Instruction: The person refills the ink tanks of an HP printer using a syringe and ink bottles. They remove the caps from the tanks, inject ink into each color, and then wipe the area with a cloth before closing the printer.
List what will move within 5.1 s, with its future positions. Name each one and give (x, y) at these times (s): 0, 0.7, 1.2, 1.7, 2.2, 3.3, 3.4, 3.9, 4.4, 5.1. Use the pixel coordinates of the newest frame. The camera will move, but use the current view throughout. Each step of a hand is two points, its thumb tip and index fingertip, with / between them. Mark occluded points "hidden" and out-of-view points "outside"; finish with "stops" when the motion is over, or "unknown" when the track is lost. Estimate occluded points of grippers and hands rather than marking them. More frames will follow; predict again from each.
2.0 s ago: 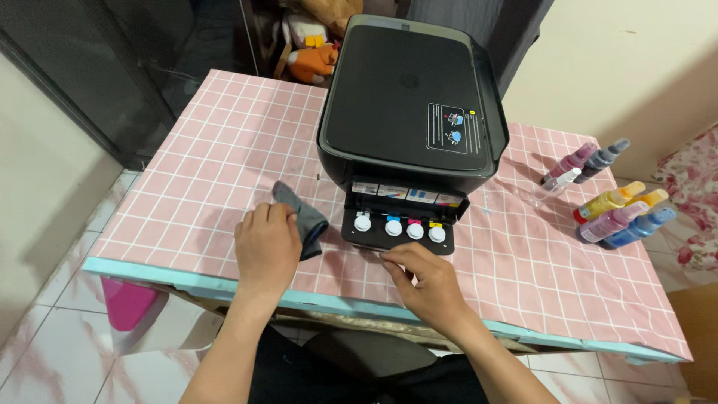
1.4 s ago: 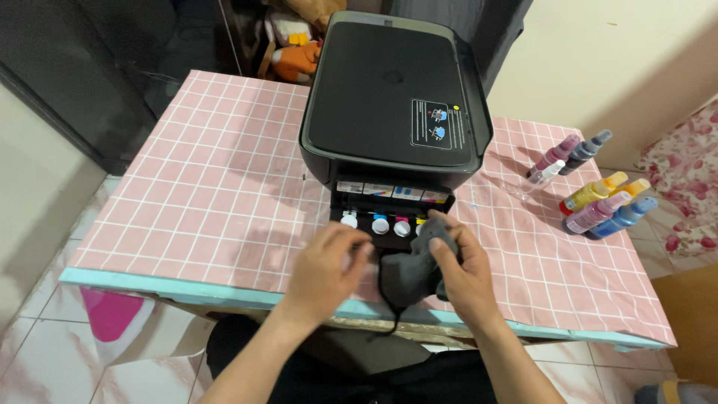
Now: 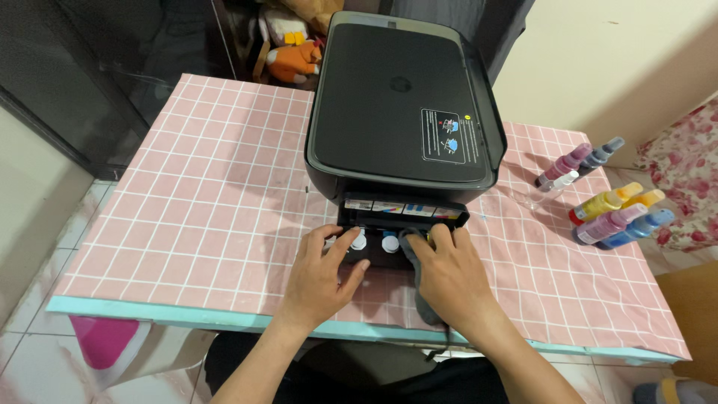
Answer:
dark grey cloth: (423, 290) (437, 273) (453, 308) (440, 309) (426, 288) (430, 295) (440, 279) (423, 251) (391, 278) (435, 280)
left hand: (365, 265)/(356, 230) (359, 262)/(354, 231) (355, 259)/(354, 232) (348, 258)/(348, 233) (337, 252)/(339, 230) (343, 253)/(347, 224) (343, 255)/(345, 226) (342, 254)/(337, 231) (343, 257)/(339, 217) (345, 253)/(339, 219)
right hand: (425, 258)/(411, 235) (397, 292)/(373, 262) (455, 282)/(441, 261) (442, 282)/(424, 257) (384, 248)/(371, 232) (418, 240)/(408, 222) (397, 238)/(388, 217) (358, 242)/(347, 217) (391, 229)/(383, 203) (455, 227)/(449, 211)

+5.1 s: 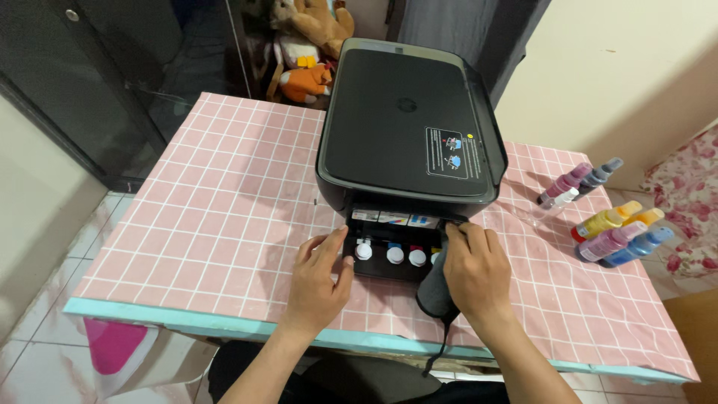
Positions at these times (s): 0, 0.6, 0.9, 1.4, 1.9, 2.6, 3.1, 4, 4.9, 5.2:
dark grey cloth: (435, 287) (420, 290) (439, 288) (428, 251) (421, 277) (447, 322) (458, 317) (455, 323) (453, 314) (448, 314)
left hand: (349, 261)/(345, 227) (349, 263)/(345, 230) (348, 262)/(344, 228) (337, 263)/(342, 229) (331, 266)/(345, 229) (336, 260)/(343, 230) (338, 259)/(344, 230) (350, 267)/(353, 257) (366, 276)/(346, 253) (368, 278)/(345, 254)
right hand: (454, 237)/(449, 222) (423, 244)/(417, 219) (454, 243)/(452, 222) (369, 249)/(355, 227) (376, 288)/(357, 262) (459, 301)/(449, 276) (478, 285)/(460, 265) (467, 289)/(447, 270) (467, 279)/(451, 257) (460, 290)/(447, 266)

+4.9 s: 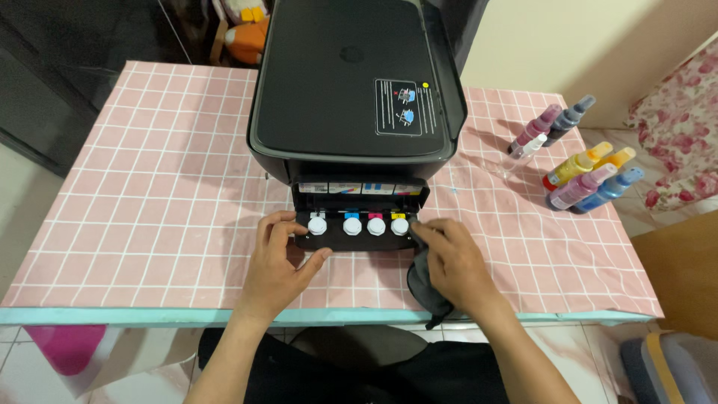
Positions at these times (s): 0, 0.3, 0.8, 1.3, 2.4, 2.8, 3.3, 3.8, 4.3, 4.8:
dark grey cloth: (422, 281) (417, 282) (432, 268) (421, 276) (416, 281) (411, 238) (396, 282) (459, 274) stops
small clear spray bottle with white top: (523, 154) (523, 154) (523, 154) (523, 154) (523, 154) (523, 154) (523, 154) (523, 154) (519, 155) (421, 253)
left hand: (326, 252)/(303, 230) (328, 253)/(302, 231) (330, 251)/(300, 219) (329, 249)/(299, 206) (330, 249)/(299, 206) (328, 252)/(299, 208) (331, 252)/(300, 209) (341, 243)/(323, 205) (428, 260)/(423, 222) (413, 272)/(403, 248)
right hand: (432, 245)/(414, 224) (425, 257)/(410, 234) (450, 230)/(436, 210) (429, 234)/(410, 215) (409, 224)/(397, 203) (349, 231)/(338, 211) (399, 230)/(383, 206) (487, 220)/(482, 209) (512, 154)/(528, 142) (416, 249)/(412, 248)

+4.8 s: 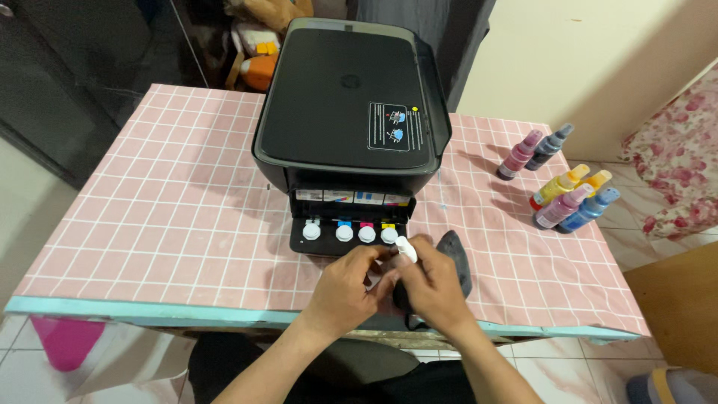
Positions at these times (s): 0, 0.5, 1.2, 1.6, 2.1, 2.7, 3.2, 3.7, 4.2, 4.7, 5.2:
dark grey cloth: (452, 267) (452, 267) (452, 267) (452, 267) (452, 267) (452, 267) (452, 267) (452, 267) (452, 267) (445, 280) (454, 280)
small clear spray bottle with white top: (402, 254) (378, 257) (337, 256) (320, 264) (390, 266) (325, 273) (346, 279) (429, 262) (502, 209) stops
left hand: (397, 273)/(388, 251) (379, 266)/(378, 260) (346, 267)/(346, 262) (334, 274)/(336, 266) (394, 274)/(390, 266) (331, 281)/(331, 272) (354, 286)/(353, 278) (426, 283)/(422, 267) (457, 242)/(447, 227) (454, 246)/(449, 228) (450, 250)/(456, 229)
right hand: (401, 253)/(398, 253) (372, 245)/(388, 259) (333, 248)/(352, 256) (319, 256)/(342, 265) (393, 251)/(399, 272) (324, 256)/(336, 273) (346, 262)/(356, 277) (439, 256)/(429, 267) (482, 220)/(499, 200) (481, 220)/(509, 197) (461, 263)/(465, 257)

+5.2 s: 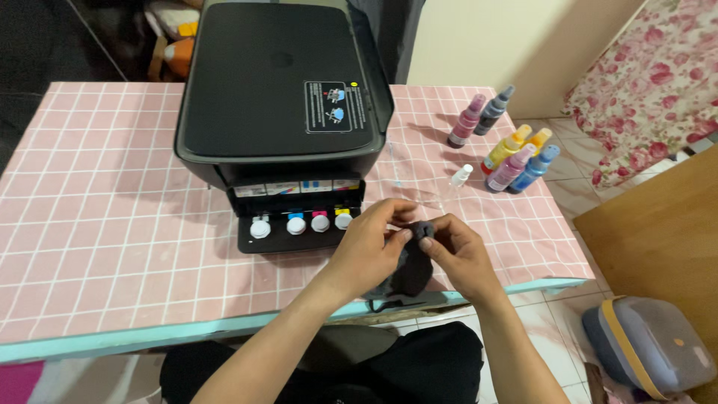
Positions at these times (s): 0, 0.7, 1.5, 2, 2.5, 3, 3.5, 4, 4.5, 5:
dark grey cloth: (412, 263) (414, 251) (416, 269) (342, 244) (325, 221) (322, 237) (322, 213) (310, 237) (275, 242) (312, 213)
left hand: (407, 231)/(412, 208) (396, 226)/(401, 218) (391, 255)/(399, 243) (256, 220)/(236, 201) (240, 214)/(236, 196) stops
right hand: (421, 240)/(425, 233) (447, 220)/(454, 205) (412, 236)/(416, 226) (352, 223)/(340, 207) (269, 225)/(255, 209) (328, 222)/(309, 202) (280, 229)/(264, 211) (319, 222)/(294, 203) (287, 215)/(266, 193) (278, 217)/(258, 189)

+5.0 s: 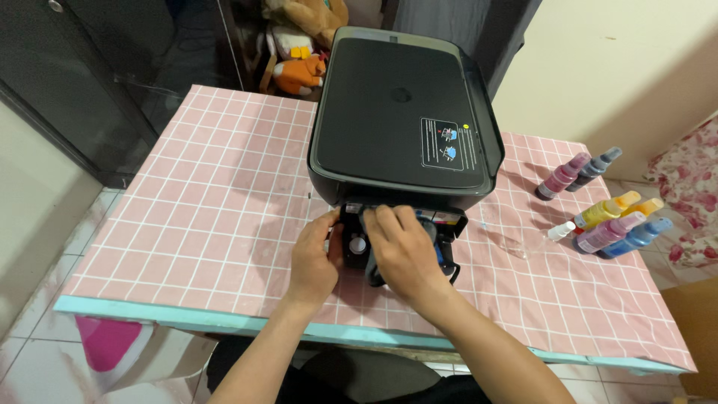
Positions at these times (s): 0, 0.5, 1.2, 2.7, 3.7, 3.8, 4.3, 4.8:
dark grey cloth: (426, 245) (455, 261) (404, 265) (421, 246) (435, 273) (436, 272) (429, 293) (410, 284)
right hand: (379, 240)/(368, 211) (405, 251)/(398, 242) (409, 247)/(399, 223) (361, 248)/(353, 231) (457, 253)/(450, 230) (458, 250)/(451, 226) (431, 257)/(417, 236) (415, 255)/(399, 239)

